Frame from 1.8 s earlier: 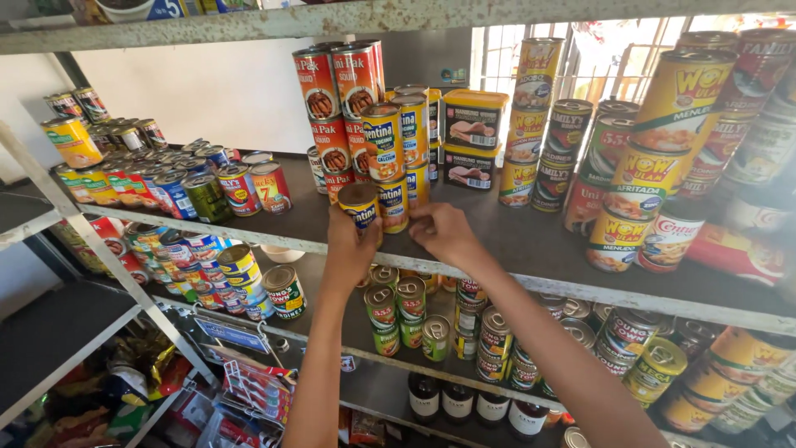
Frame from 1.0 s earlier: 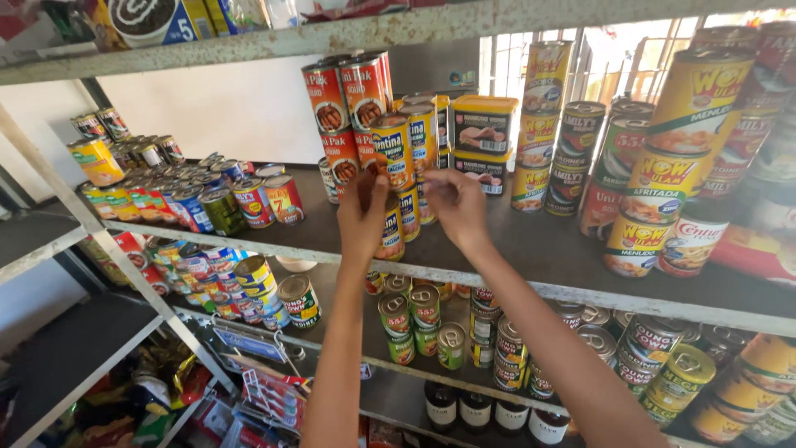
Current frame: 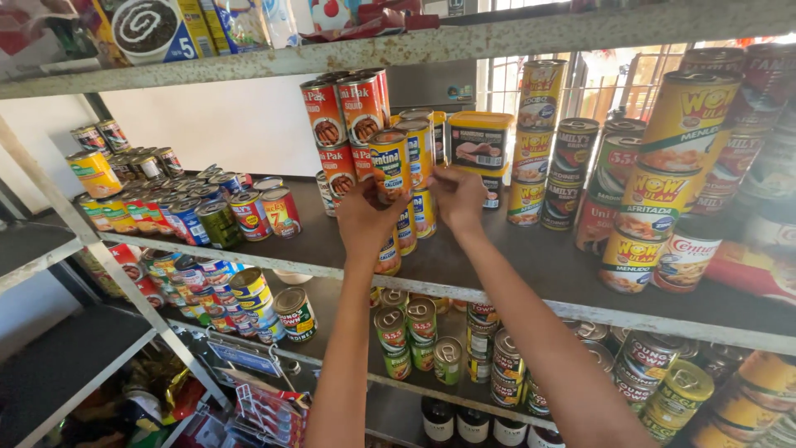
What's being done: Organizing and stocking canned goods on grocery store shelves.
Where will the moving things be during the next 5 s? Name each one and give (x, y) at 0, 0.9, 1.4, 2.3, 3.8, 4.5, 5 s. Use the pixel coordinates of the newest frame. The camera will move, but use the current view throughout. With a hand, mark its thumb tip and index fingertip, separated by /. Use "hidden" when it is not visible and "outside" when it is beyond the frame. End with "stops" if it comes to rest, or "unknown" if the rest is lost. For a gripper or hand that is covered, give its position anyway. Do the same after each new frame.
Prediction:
stack of three yellow Wow Ulam cans: (534, 146) (534, 146) (534, 146) (544, 152) (582, 186) stops
left hand: (410, 196)/(387, 184) (412, 198)/(391, 193) (493, 202)/(481, 196) (546, 204)/(525, 191) (671, 243)/(635, 217) outside/(770, 155) outside
right hand: (429, 180)/(436, 169) (429, 204)/(434, 194) (527, 210)/(519, 199) (540, 120)/(585, 100) (728, 196)/(732, 192) outside outside

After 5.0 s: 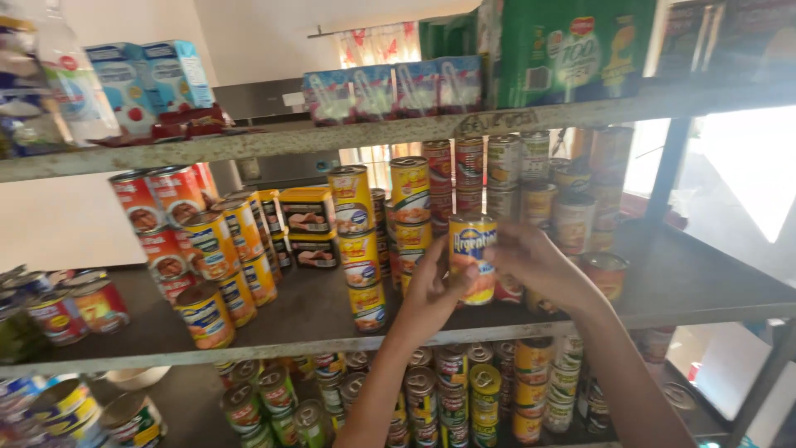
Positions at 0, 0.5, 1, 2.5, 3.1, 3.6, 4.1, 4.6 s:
yellow and blue Argentina can: (473, 259) (255, 257) (171, 263) stops
left hand: (472, 269)/(463, 235) (262, 299)/(231, 272) (169, 292)/(159, 276) (175, 302)/(156, 274) (232, 317)/(197, 308) (373, 308)/(349, 274) (384, 307)/(360, 281) (369, 281)/(336, 257)
right hand: (486, 254)/(478, 233) (255, 283)/(252, 259) (167, 293)/(169, 272) (181, 294)/(186, 276) (263, 307)/(261, 297) (430, 267)/(440, 250) (395, 283)/(427, 255) (400, 263)/(431, 228)

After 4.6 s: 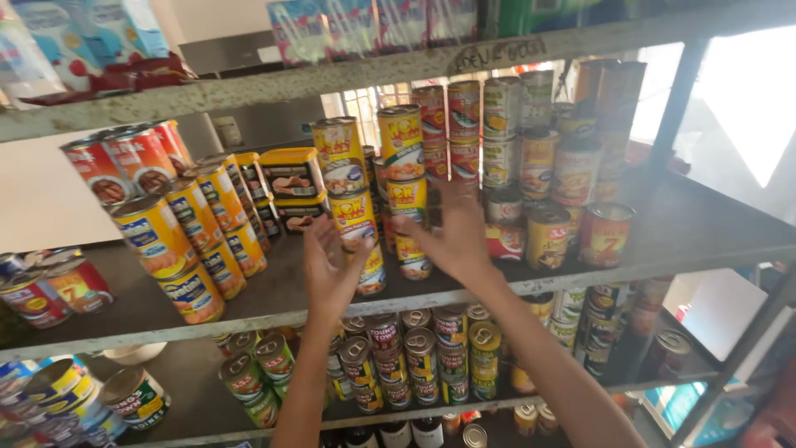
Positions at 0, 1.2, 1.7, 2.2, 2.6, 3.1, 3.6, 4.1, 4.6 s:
stack of three yellow Wow Ulam cans: (351, 209) (350, 206) (361, 212) (351, 212) (359, 211) (361, 204) (422, 371) outside outside
stack of two yellow Wow Ulam cans: (404, 168) (400, 169) (416, 174) (429, 172) (424, 171) (442, 165) (519, 338) outside outside
left hand: (368, 241)/(331, 217) (361, 189)/(340, 177) (368, 192)/(351, 182) (359, 198)/(338, 186) (365, 195)/(350, 186) (375, 201)/(343, 176) (417, 373)/(415, 334) outside outside
right hand: (400, 219)/(432, 180) (389, 176)/(407, 161) (402, 181)/(424, 167) (416, 177)/(434, 161) (414, 180)/(429, 157) (432, 195)/(450, 164) (529, 356)/(518, 323) outside outside

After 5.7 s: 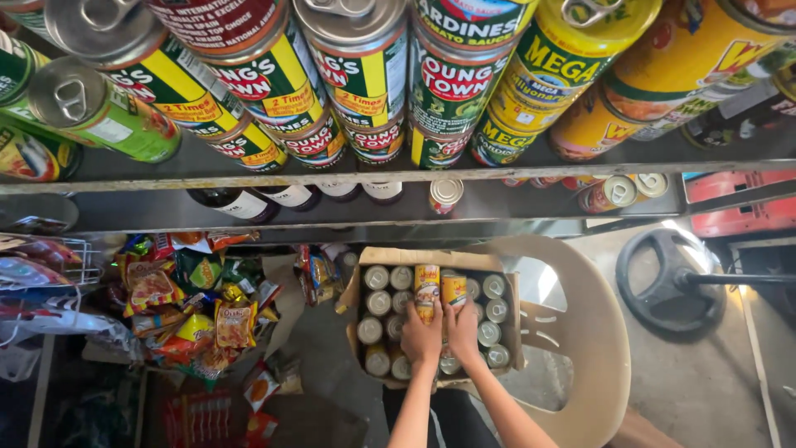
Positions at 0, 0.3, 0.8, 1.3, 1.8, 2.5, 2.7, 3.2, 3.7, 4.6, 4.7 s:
stack of three yellow Wow Ulam cans: (427, 311) (431, 311) (428, 312) (427, 318) hidden hidden hidden hidden outside (469, 337) (464, 335)
stack of two yellow Wow Ulam cans: (455, 296) (462, 292) (467, 296) (471, 304) (504, 310) stops
yellow Wow Ulam menudo can: hidden hidden hidden hidden hidden hidden hidden hidden outside (487, 340) (486, 335)
left hand: (440, 303)/(414, 302) (445, 304)/(415, 300) (442, 311)/(407, 297) (442, 324)/(403, 306) (499, 357)/(493, 357) unknown
right hand: (446, 305)/(461, 293) (450, 303)/(479, 287) (448, 310)/(487, 292) (446, 325)/(494, 304) (493, 338)/(508, 323) unknown

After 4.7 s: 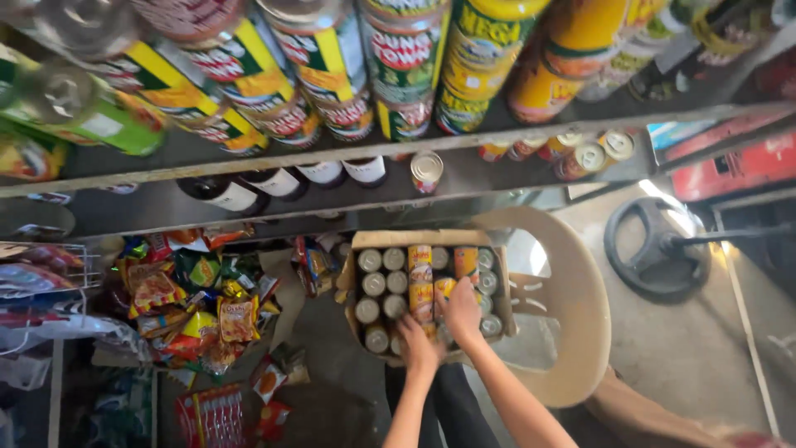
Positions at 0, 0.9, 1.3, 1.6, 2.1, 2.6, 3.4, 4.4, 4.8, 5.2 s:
stack of three yellow Wow Ulam cans: (422, 291) (391, 287) (391, 287) hidden hidden hidden hidden hidden hidden hidden
left hand: (442, 336)/(405, 307) (400, 297)/(370, 290) (405, 292)/(395, 284) (321, 240)/(334, 220) unknown
right hand: (436, 292)/(462, 283) (423, 296)/(431, 286) (403, 299)/(411, 295) (360, 281)/(336, 260) unknown

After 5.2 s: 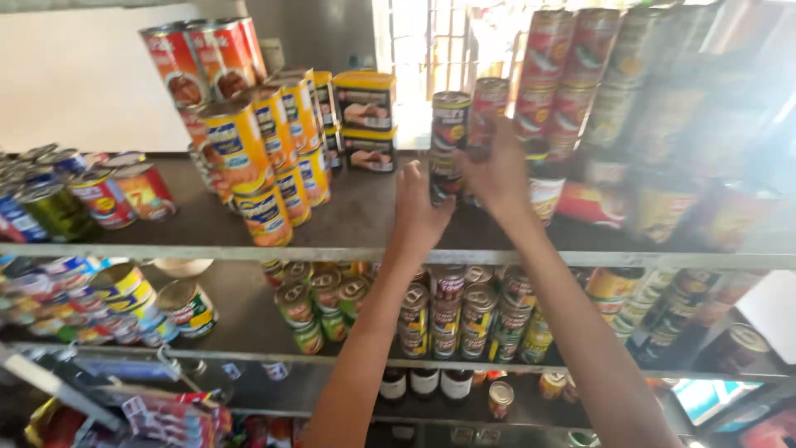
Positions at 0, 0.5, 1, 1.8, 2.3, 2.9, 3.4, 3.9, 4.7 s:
stack of two black Family's sardine cans: (448, 149) (480, 141) (736, 252) (749, 327) (743, 324) (745, 324) (746, 316) (782, 335) (782, 335)
dark red sardine can: (730, 347) (730, 347) hidden hidden hidden (767, 344) (760, 342) outside outside
yellow 555 Spanish-style can: (663, 209) (663, 209) (663, 209) (663, 209) (663, 209) (663, 209) (663, 209) (663, 209) (724, 213)
red and orange Lucky 7 can: (734, 218) (734, 218) (734, 218) (734, 218) (734, 218) (734, 218) (734, 218) (734, 218) outside
left hand: (448, 186)/(428, 163) (478, 190)/(453, 156) (751, 313)/(698, 267) (756, 365)/(730, 323) (753, 358)/(734, 330) (746, 354)/(722, 324) (745, 353)/(720, 318) outside/(786, 324) outside/(758, 181)
right hand: (456, 150)/(483, 115) (470, 160)/(508, 108) (749, 272)/outside (730, 340)/(778, 314) (739, 338)/(760, 314) (753, 357)/(766, 312) (753, 347)/(776, 319) outside (792, 225)/outside

